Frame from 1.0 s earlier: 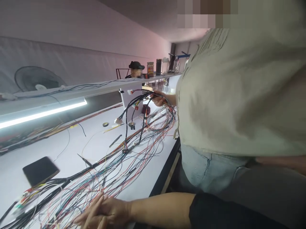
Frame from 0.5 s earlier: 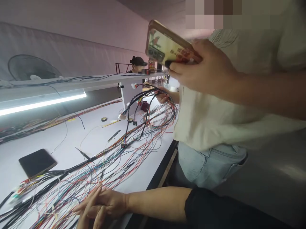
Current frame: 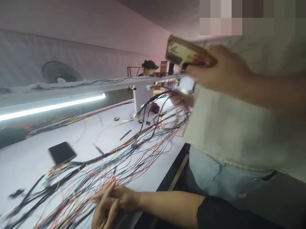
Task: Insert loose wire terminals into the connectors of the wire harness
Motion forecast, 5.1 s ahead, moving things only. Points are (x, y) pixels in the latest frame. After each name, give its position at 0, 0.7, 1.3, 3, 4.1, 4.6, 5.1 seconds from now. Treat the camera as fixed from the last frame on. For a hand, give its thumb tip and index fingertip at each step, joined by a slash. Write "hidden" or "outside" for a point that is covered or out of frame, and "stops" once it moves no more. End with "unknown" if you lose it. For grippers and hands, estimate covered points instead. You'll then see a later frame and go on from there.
black smartphone: (62, 153) (62, 153) (62, 153) (62, 153) (62, 153) (63, 156) (14, 167)
left hand: (115, 199)/(114, 185) (106, 199)/(100, 185) (116, 209)/(101, 192) unknown
right hand: (106, 204)/(93, 198) (103, 188)/(100, 180) (101, 205)/(89, 198) unknown

